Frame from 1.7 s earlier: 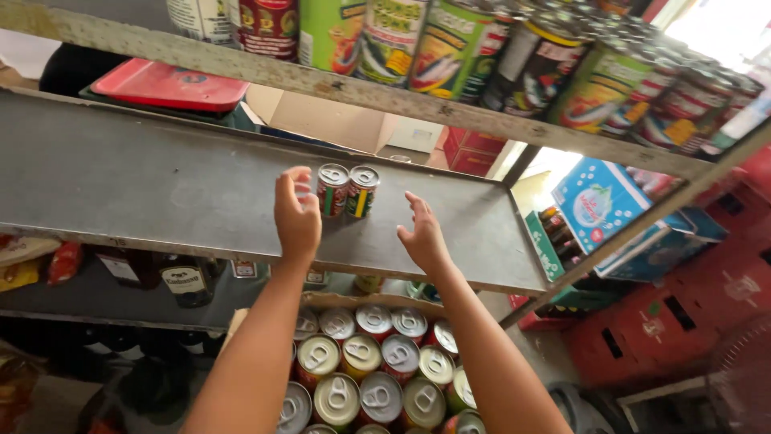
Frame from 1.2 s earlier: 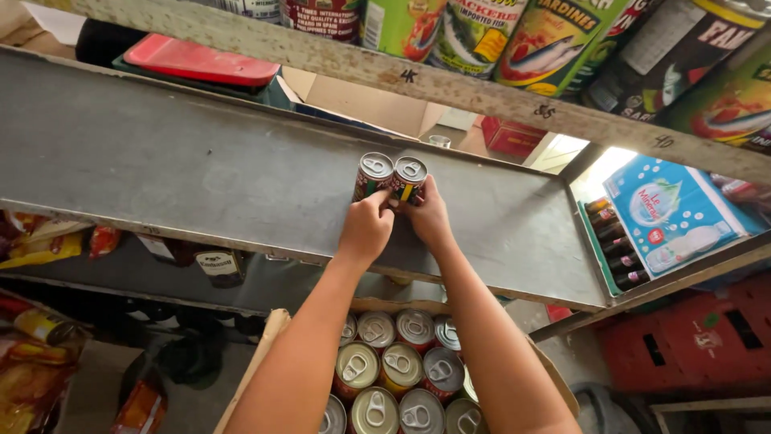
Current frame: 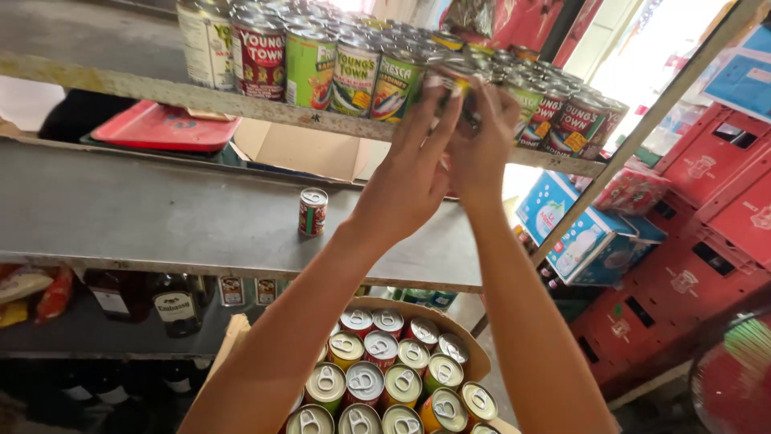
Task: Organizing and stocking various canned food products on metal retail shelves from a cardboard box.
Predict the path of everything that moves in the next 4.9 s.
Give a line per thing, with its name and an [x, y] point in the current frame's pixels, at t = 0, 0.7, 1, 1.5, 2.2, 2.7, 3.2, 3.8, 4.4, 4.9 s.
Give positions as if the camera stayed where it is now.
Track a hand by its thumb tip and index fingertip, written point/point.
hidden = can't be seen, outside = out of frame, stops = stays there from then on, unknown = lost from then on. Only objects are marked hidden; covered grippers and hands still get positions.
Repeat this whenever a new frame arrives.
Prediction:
dark red Young's Town can with yellow stripe: [451, 96] [451, 82] [451, 80] [440, 79] [418, 79] [409, 85] stops
dark red Young's Town can with green stripe: [312, 212] [312, 212] [312, 212] [312, 212] [312, 212] [312, 212] [312, 212] [334, 232] [458, 83] [449, 77]
left hand: [440, 166]/[454, 96] [435, 163]/[448, 106] [438, 147]/[457, 99] [436, 142]/[452, 96] [428, 133]/[420, 96] [358, 206]/[383, 175] [289, 231]/[277, 204] [308, 229]/[312, 228] [419, 145]/[428, 65] [425, 154]/[429, 102]
right hand: [459, 117]/[478, 87] [438, 159]/[456, 109] [433, 153]/[461, 107] [431, 150]/[454, 103] [430, 139]/[430, 102] [410, 203]/[417, 158] [320, 243]/[335, 206] [329, 247]/[340, 227] [435, 119]/[464, 92] [428, 144]/[446, 96]

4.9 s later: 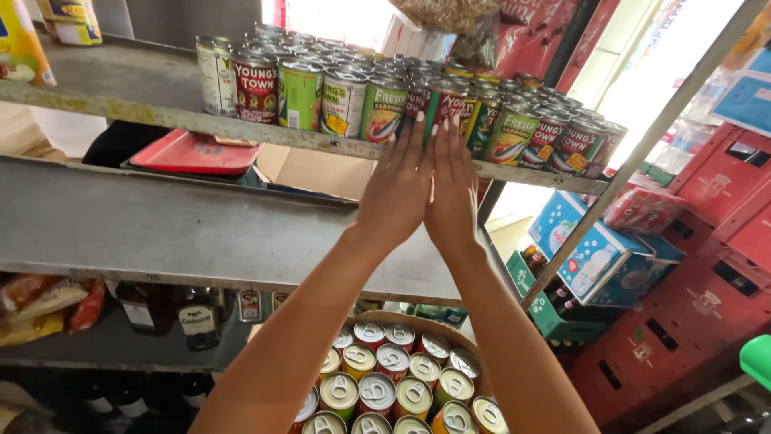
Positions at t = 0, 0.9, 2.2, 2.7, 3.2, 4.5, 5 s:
dark red Young's Town can with green stripe: [448, 108] [412, 114] hidden hidden hidden hidden hidden
green 555 sardine can: hidden hidden [379, 432] [393, 411] [412, 313] [460, 113] [457, 113]
left hand: [427, 176]/[429, 131] [425, 157]/[423, 122] outside/[363, 410] [389, 422]/[388, 375] [417, 323]/[394, 292] [440, 171]/[448, 128] [450, 165]/[457, 130]
right hand: [430, 168]/[444, 125] [416, 166]/[422, 125] [393, 384]/[385, 377] [396, 378]/[390, 368] [416, 346]/[406, 294] [441, 181]/[465, 140] [440, 182]/[456, 141]

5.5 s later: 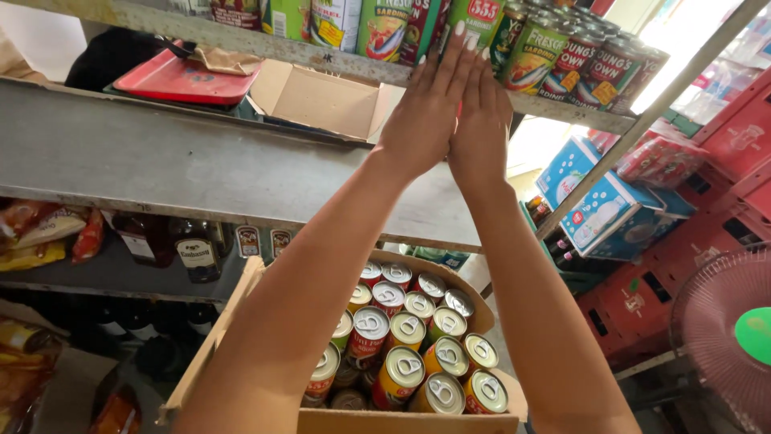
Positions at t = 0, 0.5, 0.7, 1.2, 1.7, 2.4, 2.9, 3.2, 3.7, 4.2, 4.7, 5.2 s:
green 555 sardine can: [477, 20] [475, 23] [474, 30] [472, 18] [500, 20] [486, 22] [485, 45] stops
red Uni-Pak squid can: [367, 335] [367, 335] [367, 335] [367, 335] [367, 335] [367, 335] [367, 335] [367, 335] [376, 316] [378, 332] [420, 206] [482, 6]
left hand: [445, 108]/[467, 45] [436, 107]/[456, 46] [438, 100]/[452, 42] [440, 97]/[452, 36] [474, 105]/[482, 44] [465, 75]/[464, 41] [412, 179]/[435, 120] [374, 237]/[389, 203] [373, 344]/[374, 288] [367, 354]/[385, 293] [438, 195]/[422, 142] [465, 90]/[496, 17]
right hand: [455, 108]/[475, 60] [441, 111]/[466, 51] [446, 115]/[464, 51] [449, 102]/[463, 41] [478, 102]/[493, 46] [473, 92]/[474, 46] [448, 171]/[461, 111] [415, 232]/[418, 184] [381, 294]/[374, 281] [395, 310]/[384, 294] [415, 251]/[406, 194] [479, 38]/outside

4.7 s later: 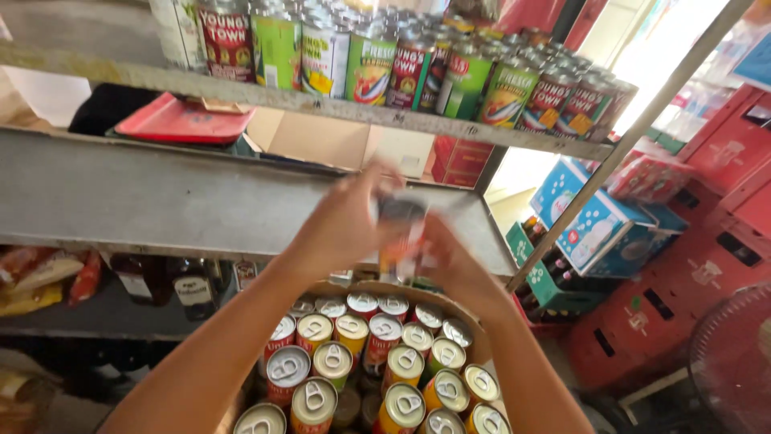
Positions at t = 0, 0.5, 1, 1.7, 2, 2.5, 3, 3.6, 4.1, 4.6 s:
green 555 sardine can: [464, 83] [464, 83] [464, 83] [461, 63] [471, 59] [470, 69] [460, 81] hidden hidden [467, 81]
red Uni-Pak squid can: [401, 237] [449, 54] [446, 52] [419, 59] [433, 49] [431, 64] hidden hidden hidden [441, 60]
green 555 sardine can: [333, 364] [333, 364] [333, 364] [333, 364] [333, 364] [333, 364] [333, 364] [333, 364] [348, 351] [391, 244]
left hand: [417, 227]/[399, 179] [439, 129]/[461, 65] [431, 123]/[446, 77] [435, 132]/[433, 71] [426, 123]/[435, 72] [422, 126]/[424, 85] [424, 105]/[423, 93] [382, 229]/[399, 184] [347, 374]/[343, 328] [409, 263]/[383, 217]
right hand: [400, 281]/[390, 226] [451, 80]/[472, 45] [432, 135]/[447, 91] [436, 129]/[432, 87] [432, 137]/[451, 66] [447, 131]/[442, 80] [432, 112]/[439, 67] [427, 218]/[425, 168] [369, 335]/[354, 320] [388, 293]/[386, 223]

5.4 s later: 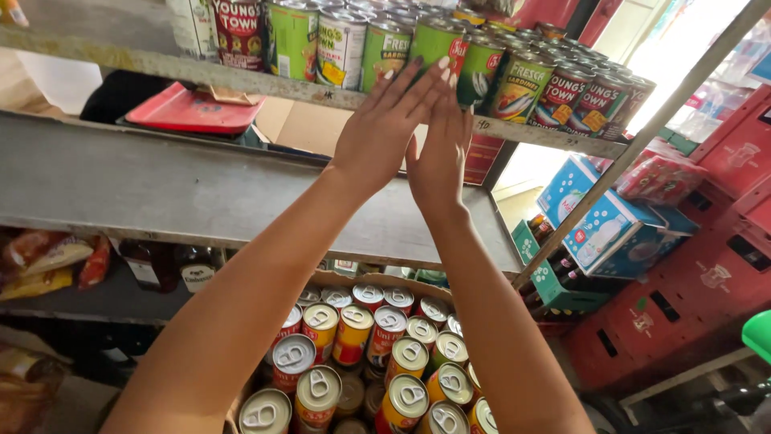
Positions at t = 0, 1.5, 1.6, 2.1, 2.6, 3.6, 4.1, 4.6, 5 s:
green 555 sardine can: [437, 53] [414, 36] [410, 37] [415, 31] [422, 61] [411, 67] stops
light green Fresca sardine can: [387, 57] [387, 57] [387, 57] [387, 57] [387, 57] [355, 65] [365, 58] stops
white and green Young's Town mackerel can: [341, 51] [341, 51] [341, 51] [341, 51] [341, 51] [341, 51] [320, 41] [320, 48] [320, 48]
large red Young's Town can: [241, 33] [241, 33] [241, 33] [241, 33] [241, 33] [241, 33] [241, 33] [216, 14] [208, 3]
white labelled can: [195, 28] [195, 28] [195, 28] [195, 28] [195, 28] [195, 28] [195, 28] [195, 28] outside
left hand: [405, 125]/[440, 79] [391, 112]/[417, 60] [392, 108]/[414, 59] [410, 103]/[427, 56] [373, 125]/[410, 73] [357, 114]/[385, 73] [308, 117]/[340, 68] [284, 73]/[216, 12] [232, 15]/outside
right hand: [414, 132]/[445, 82] [418, 130]/[428, 71] [424, 126]/[424, 69] [424, 121]/[426, 76] [421, 132]/[441, 70] [434, 132]/[421, 68] [429, 141]/[428, 72] [428, 140]/[425, 75] [426, 134]/[428, 70]

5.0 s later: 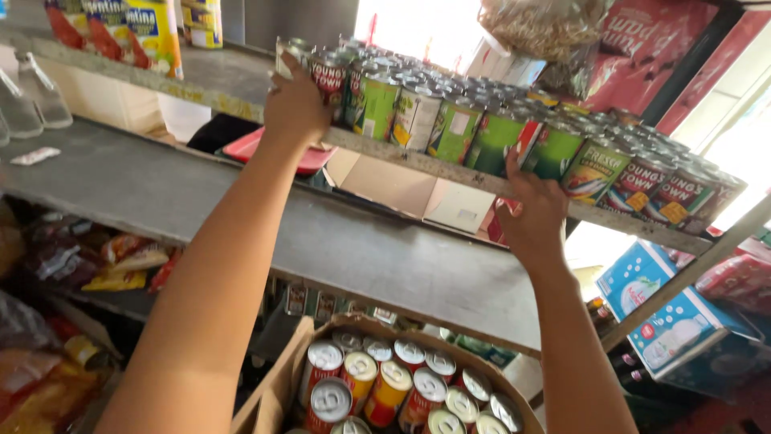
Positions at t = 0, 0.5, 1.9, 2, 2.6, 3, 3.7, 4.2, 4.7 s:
green 555 sardine can: [495, 143] [497, 152] [431, 131] [422, 121] [407, 101] [399, 111] [399, 111] [359, 103] [360, 105]
light green Fresca sardine can: [454, 131] [454, 131] [389, 119] [380, 110] [369, 106] [365, 104] [314, 83] [320, 77] [316, 83]
white and green Young's Town mackerel can: [414, 119] [414, 119] [355, 105] [344, 98] [337, 88] hidden hidden hidden hidden
light green can with barcode: [376, 107] [376, 107] [317, 78] [311, 73] [304, 68] hidden hidden hidden hidden
large red Young's Town can: [329, 82] [310, 80] hidden hidden hidden hidden hidden hidden hidden
left hand: [344, 91]/[270, 41] [319, 111]/[272, 56] [367, 122]/[305, 31] [353, 117]/[291, 29] [350, 114]/[283, 28] [380, 140]/[349, 53] [334, 116]/[292, 37] [351, 112]/[319, 33] [330, 119]/[311, 31]
right hand: [500, 207]/[511, 150] [503, 185]/[525, 155] [418, 152]/[446, 129] [410, 146]/[439, 128] [401, 123]/[423, 115] [435, 145]/[474, 108] [388, 107]/[402, 89] [357, 111]/[380, 123] [363, 110]/[379, 114]

